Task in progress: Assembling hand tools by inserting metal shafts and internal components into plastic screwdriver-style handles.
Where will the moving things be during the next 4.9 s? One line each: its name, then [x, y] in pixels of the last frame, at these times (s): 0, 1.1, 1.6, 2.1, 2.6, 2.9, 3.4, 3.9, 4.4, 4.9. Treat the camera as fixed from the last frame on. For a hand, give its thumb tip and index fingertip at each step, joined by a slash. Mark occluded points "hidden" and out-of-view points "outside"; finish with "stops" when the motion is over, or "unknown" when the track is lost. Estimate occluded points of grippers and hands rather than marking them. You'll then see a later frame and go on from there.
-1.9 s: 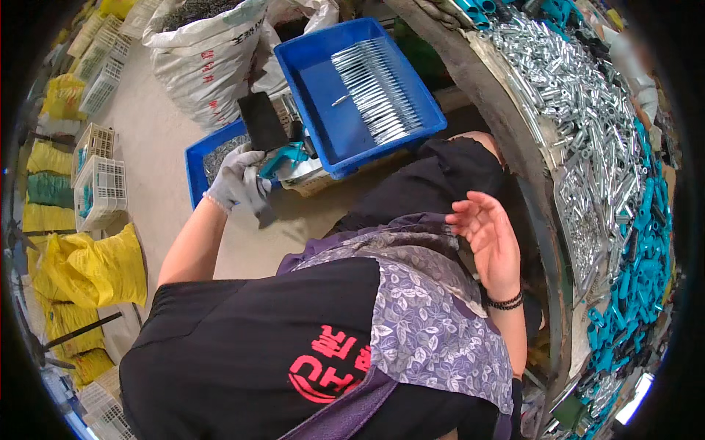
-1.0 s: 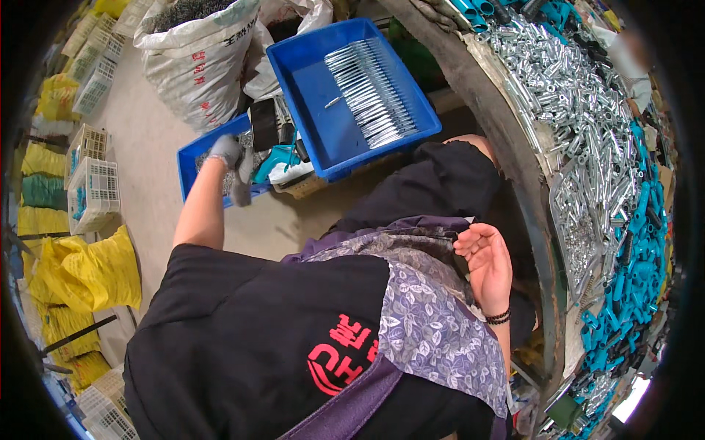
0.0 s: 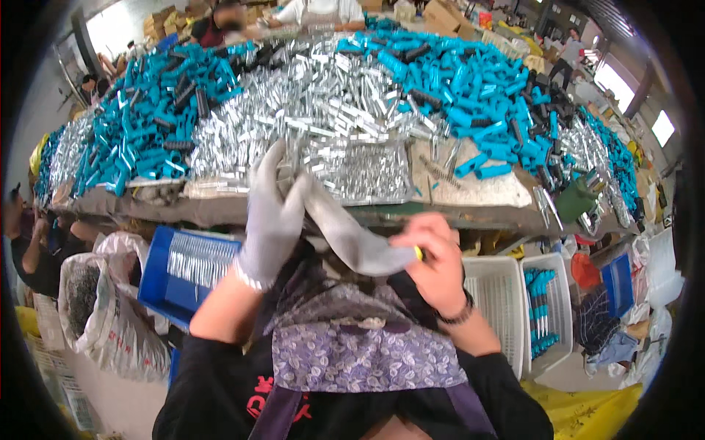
left hand: [295, 173]/[287, 152] [359, 234]/[360, 230] [378, 241]/[375, 239] [395, 249]/[395, 232] [368, 252]/[369, 242] [373, 263]/[381, 250] [369, 263]/[373, 255] [370, 269]/[364, 266] [364, 305]/[360, 304] [385, 261]/[390, 255]
right hand: [403, 249]/[401, 231] [366, 253]/[362, 256] [375, 225]/[366, 222] [390, 206]/[377, 201] [308, 237]/[300, 216] [322, 271]/[313, 243] [347, 274]/[351, 256] [351, 240]/[360, 237] [332, 266]/[329, 260] [430, 160]/[392, 130]

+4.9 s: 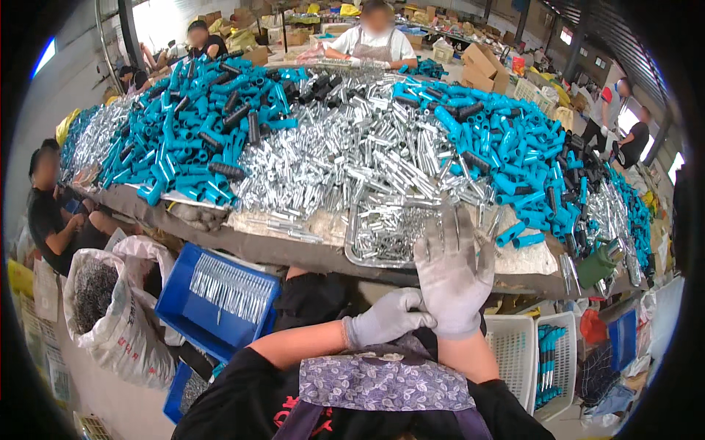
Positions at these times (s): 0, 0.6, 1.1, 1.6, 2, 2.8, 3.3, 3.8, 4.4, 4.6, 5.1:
short metal plunger pin: hidden hidden hidden [346, 236] [364, 235] [395, 232] hidden hidden hidden hidden hidden
slotted silver metal tube: hidden hidden hidden hidden hidden [418, 251] [429, 291] [376, 326] [358, 301] [349, 332] hidden
left hand: [431, 324]/[434, 317] [455, 272]/[462, 255] [441, 235]/[442, 220] [331, 234]/[341, 218] [358, 257]/[368, 250] [400, 249]/[401, 226] [398, 321]/[406, 315] [376, 336]/[375, 322] [339, 311]/[336, 302] [348, 337]/[349, 306] [237, 299]/[238, 299]
right hand: [492, 243]/[464, 211] [425, 182]/[432, 168] [421, 196]/[430, 191] [518, 173]/[516, 165] [473, 187]/[473, 184] [411, 239]/[408, 237] [416, 304]/[404, 298] [430, 220]/[428, 207] [400, 290]/[386, 284] [352, 318]/[341, 298] [364, 310]/[356, 294]

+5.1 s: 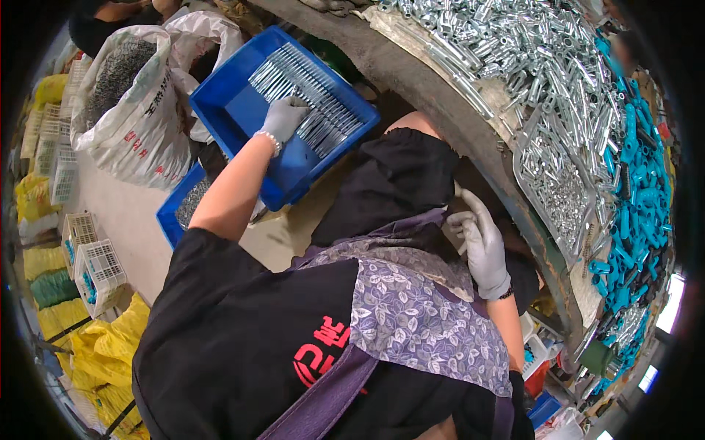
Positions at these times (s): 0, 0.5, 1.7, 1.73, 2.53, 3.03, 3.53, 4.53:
long silver metal rod: hidden hidden [531, 287] [536, 288] [518, 269] [509, 267] [511, 262] [517, 252]
left hand: [305, 109]/[306, 109] [276, 79]/[275, 77] [477, 256]/[482, 241] [479, 258]/[486, 242] [470, 255]/[481, 240] [469, 257]/[481, 243] [467, 260]/[479, 247] [481, 250]/[487, 235]
right hand: [467, 221]/[464, 193] [485, 226]/[479, 208] [540, 299]/[539, 295] [543, 298]/[541, 293] [511, 264]/[511, 262] [515, 266]/[507, 262] [514, 268]/[509, 261] [596, 299]/[606, 288]

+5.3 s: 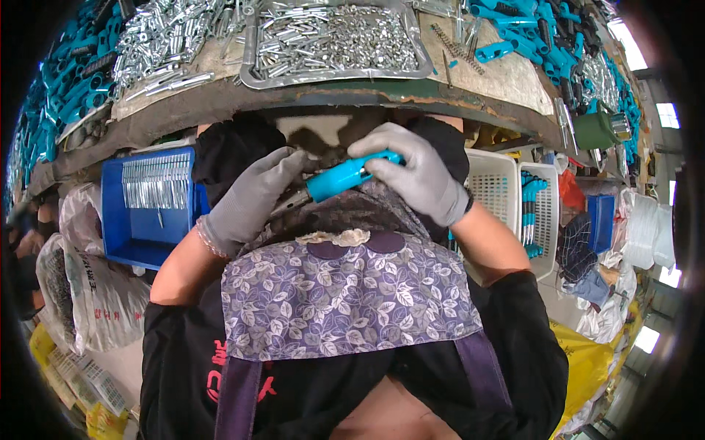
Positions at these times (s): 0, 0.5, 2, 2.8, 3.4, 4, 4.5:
slotted silver metal tube: [293, 202] [286, 201] hidden hidden [285, 155] [305, 150] [253, 147]
teal plastic handle: [350, 175] [334, 182] [282, 158] [310, 153] [308, 64] [327, 60] [260, 54]
left hand: [309, 169]/[313, 169] [299, 173]/[307, 170] [305, 162]/[309, 165] [297, 179]/[316, 147] [302, 76]/[318, 75] [312, 72]/[329, 63] [246, 66]/[268, 56]
right hand: [371, 168]/[357, 155] [357, 173]/[344, 163] [310, 127]/[304, 117] [344, 131]/[327, 96] [382, 43]/[382, 36] [367, 63]/[353, 41] [387, 51]/[390, 36]

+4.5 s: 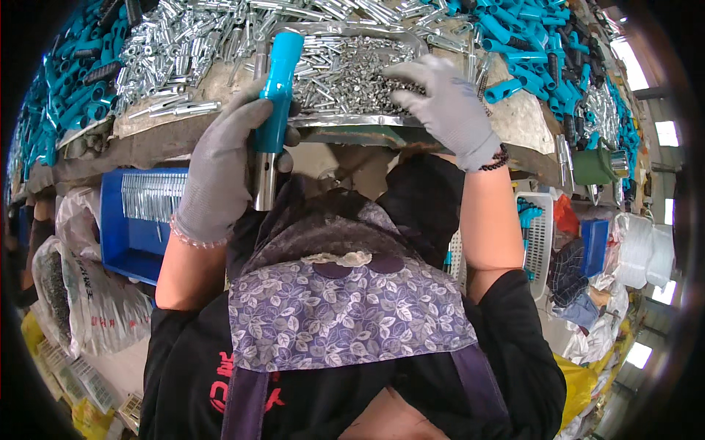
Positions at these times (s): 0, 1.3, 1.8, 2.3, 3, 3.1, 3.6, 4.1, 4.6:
slotted silver metal tube: [264, 181] hidden hidden hidden [284, 176] [301, 168] [316, 171] [321, 185] [326, 200]
teal plastic handle: [278, 91] [453, 78] [390, 73] [378, 45] [304, 89] [320, 84] [344, 90] [362, 89] [366, 116]
left hand: [262, 101]/[283, 88] [430, 95]/[445, 36] [403, 138]/[399, 94] [390, 77]/[376, 47] [302, 109]/[316, 113] [318, 113]/[331, 110] [335, 94]/[348, 87] [348, 124]/[346, 78] [348, 148]/[358, 100]
right hand: [397, 90]/[401, 73] [417, 20]/[417, 16] [539, 38]/outside [479, 35]/[441, 15] [378, 97]/[375, 83] [387, 98]/[385, 89] [392, 92]/[387, 83] [362, 111]/[373, 105] [360, 136]/[369, 115]

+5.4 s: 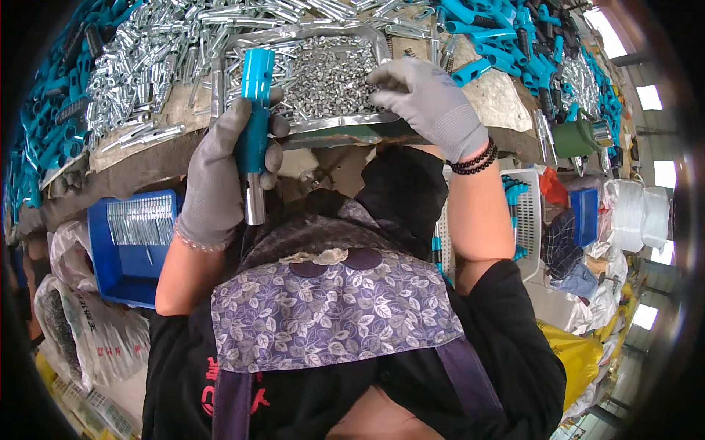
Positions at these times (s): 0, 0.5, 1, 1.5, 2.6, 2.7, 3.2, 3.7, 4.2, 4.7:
slotted silver metal tube: [254, 200] [283, 181] [280, 178] [278, 199] [230, 211] [230, 245] [156, 199] [175, 223] [158, 223] [242, 248]
teal plastic handle: [256, 108] [295, 96] [291, 92] [294, 97] [217, 107] [242, 139] [136, 134] [159, 140] [129, 156] [242, 150]
black plastic sleeve cap: hidden hidden hidden hidden hidden hidden hidden hidden outside [316, 13]
left hand: [234, 97]/[278, 97] [283, 85]/[313, 98] [267, 76]/[304, 96] [246, 84]/[309, 87] [177, 108]/[250, 111] [202, 154]/[273, 134] [110, 142]/[151, 118] [129, 144]/[181, 123] [105, 167]/[144, 141] [208, 145]/[264, 146]
right hand: [366, 95]/[372, 88] [348, 96]/[347, 84] [353, 86]/[344, 79] [311, 106]/[317, 97] [253, 91]/[257, 59] [245, 176]/[218, 149] outside outside outside outside

